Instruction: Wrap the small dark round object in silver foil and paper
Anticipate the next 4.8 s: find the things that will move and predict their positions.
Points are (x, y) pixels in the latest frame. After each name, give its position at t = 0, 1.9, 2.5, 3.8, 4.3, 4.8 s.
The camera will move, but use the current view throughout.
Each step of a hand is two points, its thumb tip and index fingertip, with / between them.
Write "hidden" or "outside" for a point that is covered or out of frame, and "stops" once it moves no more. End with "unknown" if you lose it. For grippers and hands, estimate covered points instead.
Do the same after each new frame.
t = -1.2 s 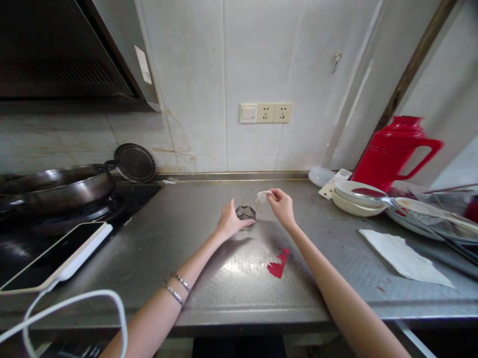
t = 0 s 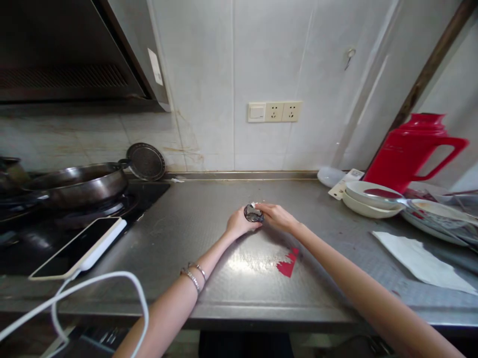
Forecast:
small folded white tissue: (255, 206) (244, 209) (246, 206) (267, 210) (278, 212) (276, 214)
left hand: (261, 225)/(250, 211) (256, 226)/(255, 214) (257, 226)/(254, 215) (258, 225)/(254, 215) (262, 226)/(246, 200) (261, 225)/(251, 203)
right hand: (264, 212)/(251, 209) (251, 223)/(239, 221) (257, 212)/(242, 212) (274, 214)/(265, 212) (284, 208)/(278, 210) (281, 210)/(275, 211)

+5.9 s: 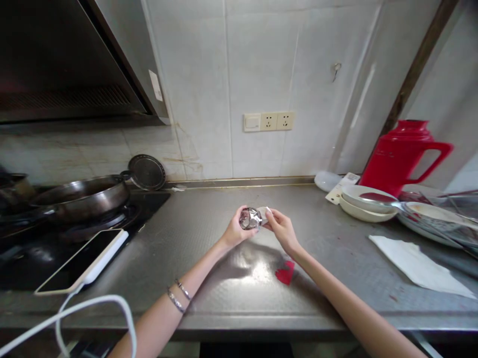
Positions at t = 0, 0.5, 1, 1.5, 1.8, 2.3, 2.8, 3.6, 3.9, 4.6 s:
small folded white tissue: (262, 214) (260, 213) (254, 207) (253, 215) (246, 217) (251, 211) (251, 214) (254, 211) (253, 212) (255, 209)
right hand: (266, 213)/(260, 212) (265, 214)/(257, 213) (258, 210)/(250, 207) (257, 217)/(249, 212) (254, 223)/(246, 217) (257, 214)/(249, 209) (257, 217)/(248, 214) (259, 215)/(250, 211) stops

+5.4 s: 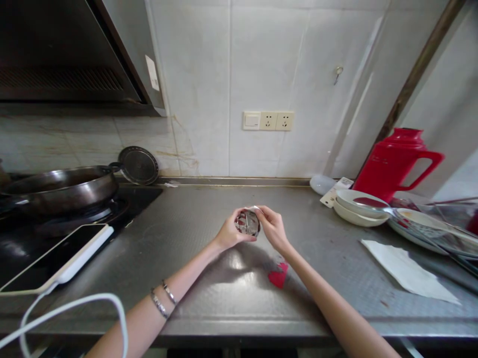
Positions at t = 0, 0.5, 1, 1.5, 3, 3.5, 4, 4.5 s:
small folded white tissue: (252, 209) (244, 215) (261, 205) (249, 210) (247, 211) (251, 207) (246, 208) (246, 207)
left hand: (257, 240)/(249, 211) (256, 233)/(249, 214) (254, 228)/(244, 211) (253, 225)/(249, 213) (246, 216)/(241, 209) (246, 233)/(240, 206) (252, 235)/(240, 207) (252, 233)/(240, 206)
right hand: (256, 210)/(249, 208) (253, 223)/(241, 216) (269, 206)/(260, 203) (255, 216)/(247, 209) (244, 233)/(248, 205) (245, 228)/(248, 204) (241, 230)/(244, 205) (250, 209)/(242, 206)

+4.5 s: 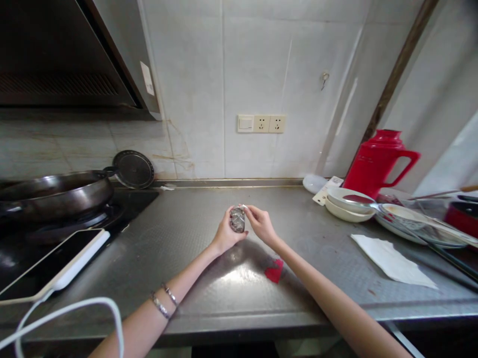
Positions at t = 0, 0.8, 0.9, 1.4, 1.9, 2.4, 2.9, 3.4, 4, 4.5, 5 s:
small dark faceted glass cup: (237, 220) (234, 222) (235, 220) (234, 219) (237, 220) (239, 213) (235, 214) (233, 212) (230, 211) (237, 219) (234, 218)
small folded white tissue: (242, 207) (233, 213) (233, 211) (235, 205) (237, 209) (247, 199) (238, 205) (247, 197) (239, 205) (233, 209) (232, 217)
left hand: (248, 232)/(236, 207) (248, 232)/(235, 208) (247, 230)/(234, 207) (242, 230)/(236, 209) (248, 231)/(238, 209) (252, 225)/(241, 205) (249, 222)/(238, 208) (250, 221)/(236, 206) (244, 220)/(231, 206) (249, 231)/(239, 212) (246, 230)/(236, 211)
right hand: (246, 209)/(238, 206) (242, 229)/(228, 223) (244, 221)/(231, 214) (237, 208)/(231, 208) (243, 212)/(234, 210) (249, 203)/(242, 200) (244, 212)/(235, 203) (254, 202)/(246, 195) (245, 209)/(235, 202) (239, 213)/(229, 209) (238, 223)/(226, 219)

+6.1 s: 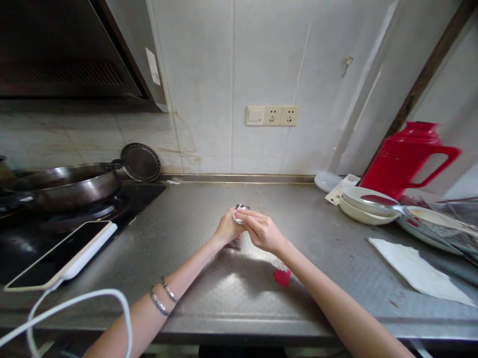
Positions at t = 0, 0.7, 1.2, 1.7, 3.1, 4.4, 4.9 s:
small folded white tissue: (237, 217) (243, 207) (234, 216) (245, 206) (252, 202) stops
right hand: (246, 225)/(233, 219) (250, 216)/(240, 206) (242, 230)/(227, 223) (253, 217)/(242, 206) (244, 220)/(246, 199) (254, 205)/(247, 212) (254, 210)/(246, 203)

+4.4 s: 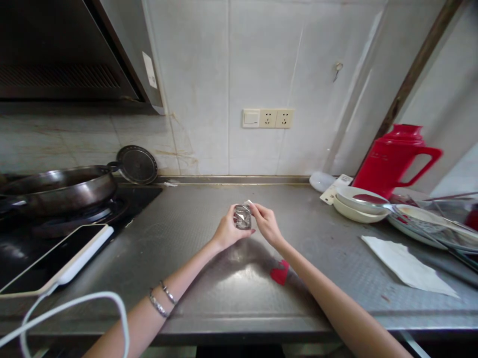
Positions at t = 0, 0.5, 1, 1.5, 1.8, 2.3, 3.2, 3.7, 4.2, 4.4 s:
small folded white tissue: (248, 204) (245, 203) (251, 202) (245, 209) (241, 213) (256, 197) (238, 217) (243, 211) (245, 207) (242, 213)
left hand: (256, 232)/(244, 208) (254, 229)/(242, 208) (248, 224)/(236, 206) (255, 238)/(246, 214) (255, 235)/(245, 213) (253, 230)/(240, 213) (251, 230)/(245, 218) (253, 226)/(247, 215) (254, 225)/(246, 214) (250, 223)/(244, 213)
right hand: (251, 205)/(244, 212) (250, 211)/(242, 204) (259, 200)/(249, 199) (246, 210)/(242, 217) (244, 215)/(235, 216) (259, 200)/(251, 199) (244, 221)/(234, 215) (249, 216)/(238, 209) (251, 211)/(242, 205) (249, 218)/(238, 211)

